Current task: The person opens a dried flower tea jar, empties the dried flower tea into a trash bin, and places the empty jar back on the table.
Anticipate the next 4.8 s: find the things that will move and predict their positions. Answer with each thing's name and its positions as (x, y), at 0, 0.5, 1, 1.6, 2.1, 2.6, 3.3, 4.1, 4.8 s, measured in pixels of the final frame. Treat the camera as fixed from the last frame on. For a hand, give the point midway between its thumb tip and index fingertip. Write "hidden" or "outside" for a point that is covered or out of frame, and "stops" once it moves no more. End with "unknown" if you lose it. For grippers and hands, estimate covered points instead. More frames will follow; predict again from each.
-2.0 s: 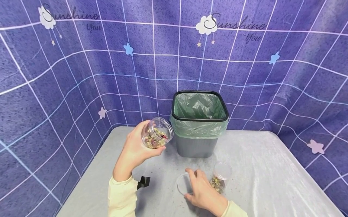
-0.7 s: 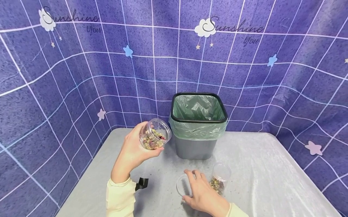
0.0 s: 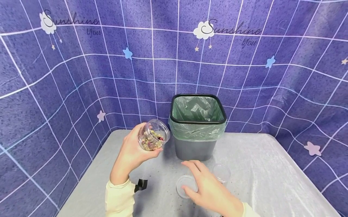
right hand: (179, 175) (185, 166) (194, 157) (205, 143) (211, 130) (210, 123) stops

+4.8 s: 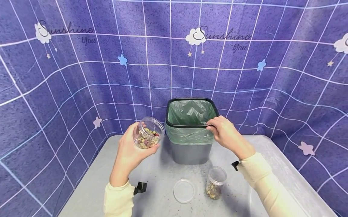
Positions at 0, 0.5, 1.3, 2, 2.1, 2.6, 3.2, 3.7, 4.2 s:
wide clear plastic tea jar: (148, 133) (150, 123) (160, 111) (163, 103) (163, 103) (165, 101) (169, 98) (172, 100) (175, 101)
left hand: (147, 135) (149, 125) (157, 114) (159, 106) (158, 105) (160, 104) (163, 100) (167, 102) (170, 102)

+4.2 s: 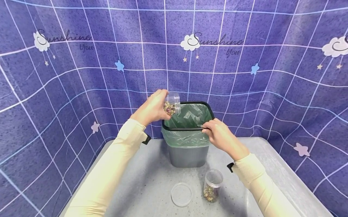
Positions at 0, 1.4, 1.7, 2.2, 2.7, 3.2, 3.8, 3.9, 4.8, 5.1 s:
wide clear plastic tea jar: (171, 104) (177, 106) (178, 106) (179, 108) (179, 108) (179, 109) (180, 110) (180, 110) stops
left hand: (166, 106) (168, 105) (169, 105) (170, 105) (170, 106) (170, 107) (172, 106) (172, 106) stops

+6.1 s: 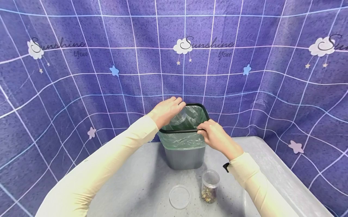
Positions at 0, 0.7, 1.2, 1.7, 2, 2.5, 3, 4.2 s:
wide clear plastic tea jar: (177, 116) (172, 114) (167, 113) (167, 114) (164, 117) (160, 128) (155, 144) (156, 174)
left hand: (172, 109) (163, 109) (160, 113) (160, 114) (159, 118) (157, 130) (152, 145) (152, 174)

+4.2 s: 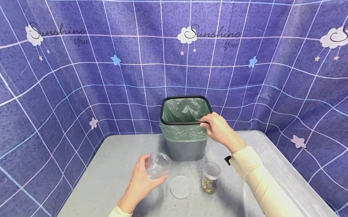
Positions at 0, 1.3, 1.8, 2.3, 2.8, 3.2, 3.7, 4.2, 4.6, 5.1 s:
wide clear plastic tea jar: (158, 166) (156, 183) (155, 185) stops
left hand: (154, 166) (154, 185) (153, 188) (154, 188) (154, 188) (154, 188) (154, 188) (153, 186) (151, 183) (154, 176)

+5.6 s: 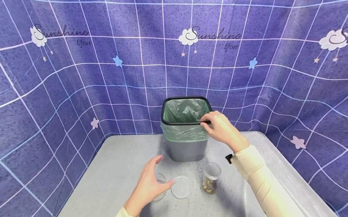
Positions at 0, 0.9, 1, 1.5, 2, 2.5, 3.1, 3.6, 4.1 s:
left hand: (164, 169) (184, 162) (187, 162) (194, 165) (199, 170) (202, 174) (205, 178) (206, 179) (208, 182)
right hand: (198, 123) (206, 119) (208, 120) (214, 130) (216, 135) (215, 139) (212, 143) stops

